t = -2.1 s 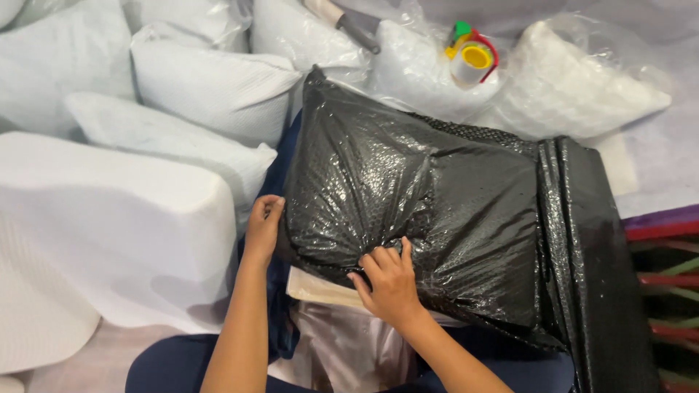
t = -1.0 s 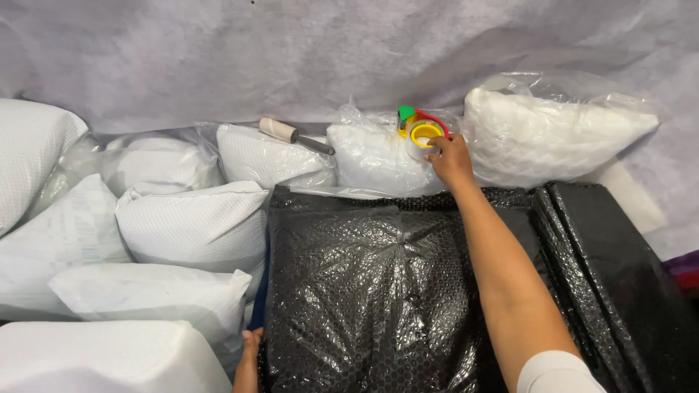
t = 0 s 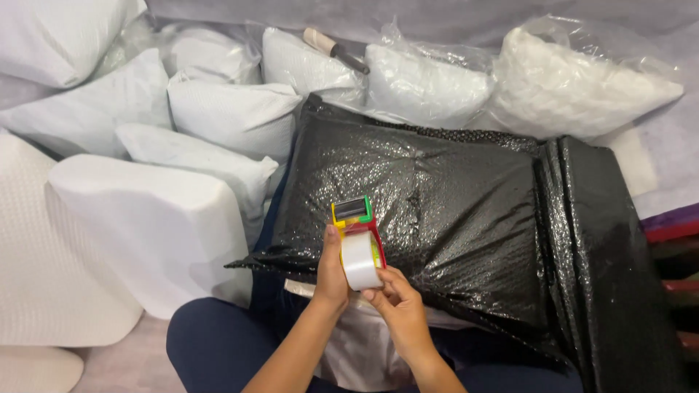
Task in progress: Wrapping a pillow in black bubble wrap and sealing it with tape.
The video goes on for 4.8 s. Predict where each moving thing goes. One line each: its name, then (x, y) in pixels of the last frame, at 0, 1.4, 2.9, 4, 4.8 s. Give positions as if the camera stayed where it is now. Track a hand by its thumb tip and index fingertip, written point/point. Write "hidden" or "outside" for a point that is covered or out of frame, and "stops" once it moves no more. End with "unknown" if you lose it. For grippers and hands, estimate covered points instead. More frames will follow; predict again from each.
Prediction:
red, yellow and green tape dispenser: (359, 243) (378, 308) (365, 310) (366, 313) (382, 242)
left hand: (329, 230)/(352, 220) (376, 288)/(383, 279) (375, 294)/(377, 292) (378, 300)/(379, 294) (343, 215)/(373, 215)
right hand: (366, 296)/(369, 273) (394, 281)/(400, 284) (419, 260)/(393, 283) (386, 283)/(386, 289) (401, 276)/(399, 279)

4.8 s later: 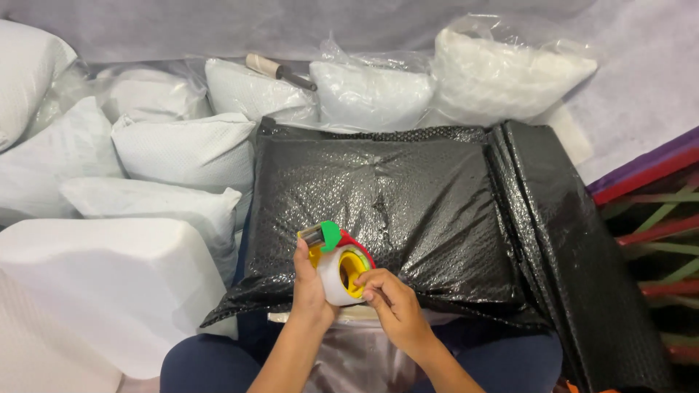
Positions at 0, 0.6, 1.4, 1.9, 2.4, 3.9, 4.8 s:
red, yellow and green tape dispenser: (340, 263) (373, 157) (387, 56) (373, 44) stops
pillow wrapped in black bubble wrap: (379, 221) (379, 221) (379, 221) (379, 221) (379, 221) (379, 221) (384, 188)
strip of clear tape: hidden hidden hidden (333, 192) (326, 237) (316, 280) hidden
left hand: (299, 242)/(331, 236) (289, 174)/(313, 162) (296, 189)/(298, 176) (339, 207)/(330, 189) (318, 245)/(322, 243) (302, 276)/(298, 263) (264, 291)/(250, 279)
right hand: (366, 292)/(365, 296) (390, 166)/(390, 173) (387, 66)/(394, 63) (332, 207)/(338, 182) (332, 254)/(336, 226) (324, 276)/(327, 276) (307, 282)/(288, 254)

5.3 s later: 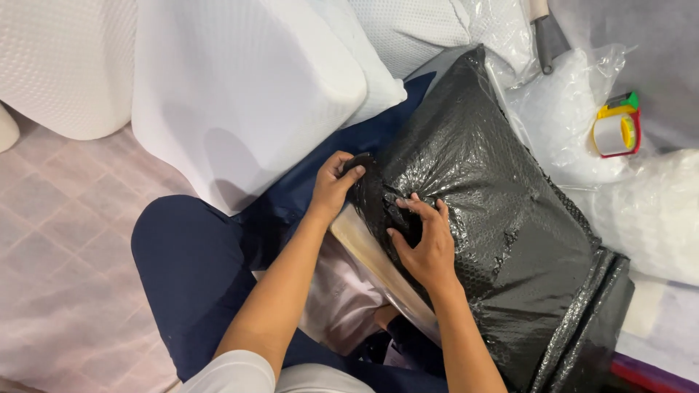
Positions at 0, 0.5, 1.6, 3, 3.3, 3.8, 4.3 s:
pillow wrapped in black bubble wrap: (486, 224) (491, 218) (484, 203) (484, 193) stops
strip of clear tape: hidden hidden (393, 118) (380, 135) (383, 136) (388, 139) (391, 140)
left hand: (364, 168)/(359, 167) (371, 167)/(364, 169) (370, 152)/(370, 150) (391, 172)/(394, 155) (392, 173)/(394, 153) (393, 173)/(389, 146) (395, 172)/(396, 156)
right hand: (389, 228)/(408, 204) (387, 216)/(412, 193) (391, 148)/(403, 116) (387, 134)/(391, 132) (392, 132)/(392, 135) (394, 134)/(397, 136) (397, 135)/(397, 137)

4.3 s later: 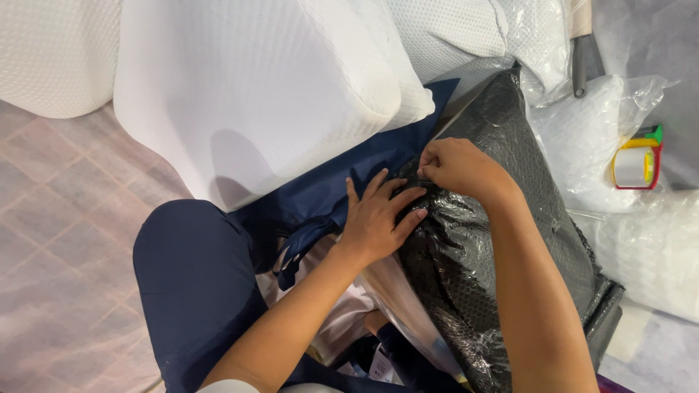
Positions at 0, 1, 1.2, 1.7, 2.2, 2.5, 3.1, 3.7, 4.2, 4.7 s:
pillow wrapped in black bubble wrap: (499, 235) (498, 238) (498, 238) (500, 239) (500, 240) (499, 240) (498, 241) (493, 243) (496, 245) (513, 272)
left hand: (423, 212)/(423, 192) (424, 212)/(425, 193) (424, 213)/(426, 194) (425, 211)/(428, 192) (426, 214)/(427, 194) (426, 214)/(427, 194) (425, 215)/(425, 197) (424, 217)/(420, 200) (421, 217)/(413, 203) (429, 215)/(429, 196)
right hand: (427, 170)/(425, 171) (434, 174)/(427, 172) (441, 174)/(436, 173) (443, 171)/(442, 173) (432, 174)/(428, 173) (434, 175)/(431, 174) (436, 174)/(435, 173) (431, 181)/(448, 175) (433, 176)/(442, 178) (455, 191)/(452, 185)

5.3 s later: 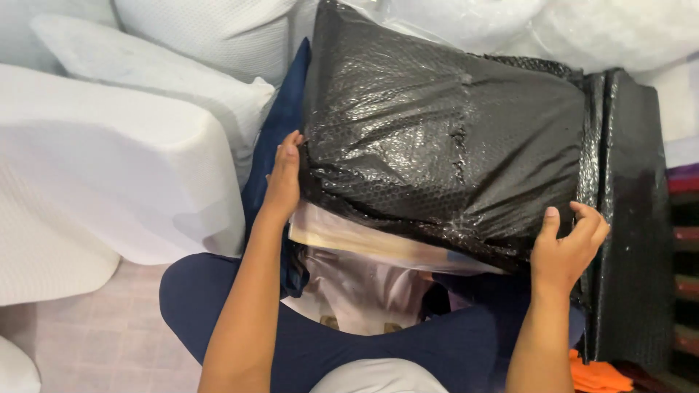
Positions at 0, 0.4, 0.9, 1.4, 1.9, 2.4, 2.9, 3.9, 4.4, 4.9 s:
red, yellow and green tape dispenser: outside outside outside outside outside outside outside outside (470, 130) (483, 246)
pillow wrapped in black bubble wrap: (446, 142) (430, 152) (407, 150) (406, 148) (400, 148) (408, 157) (417, 152) stops
left hand: (289, 149)/(299, 135) (298, 152)/(304, 143) (310, 123)/(304, 122) (428, 234)/(434, 194) (438, 234)/(431, 203) (511, 290)/(517, 257) (498, 220)/(510, 200) (420, 72)/(421, 67) (444, 104)/(443, 97) (496, 231)/(484, 194)
right hand: (552, 214)/(573, 204) (538, 227)/(553, 220) (520, 249)/(532, 233) (520, 317)/(530, 291) (518, 281)/(529, 275) (520, 274)/(524, 269) (583, 232)/(596, 217) (499, 24)/(513, 12) (457, 190)/(464, 164) (494, 234)/(504, 217)

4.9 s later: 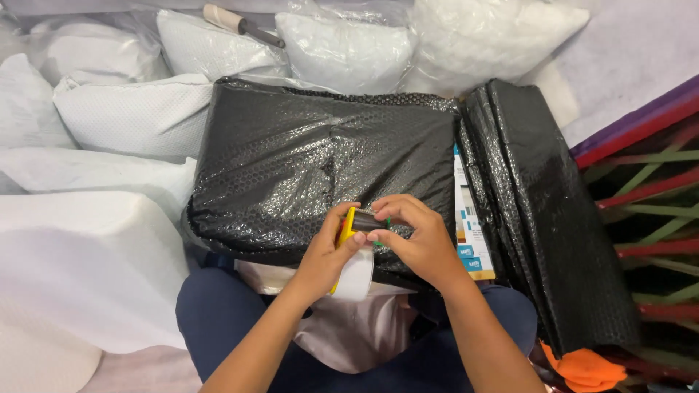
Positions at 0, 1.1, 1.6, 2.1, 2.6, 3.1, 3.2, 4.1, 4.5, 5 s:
red, yellow and green tape dispenser: (357, 250) (363, 258) (360, 258) (362, 260) (360, 263) (362, 267) (363, 268) (354, 270) (353, 267) (356, 290)
left hand: (365, 233)/(360, 202) (377, 241)/(365, 219) (370, 231)/(372, 220) (362, 227)/(370, 224) (365, 230)/(375, 224) (377, 250)/(376, 234) (376, 249)/(376, 233) (369, 246)/(371, 241) (368, 245)/(369, 241) (375, 268)/(384, 263)
right hand: (367, 236)/(375, 218) (386, 224)/(390, 230) (391, 231)/(377, 232) (379, 234)/(385, 239) (385, 225)/(388, 230) (385, 225)/(387, 234) (385, 226)/(388, 235) (382, 227)/(383, 232) (379, 229)/(377, 231) (387, 216)/(382, 219)

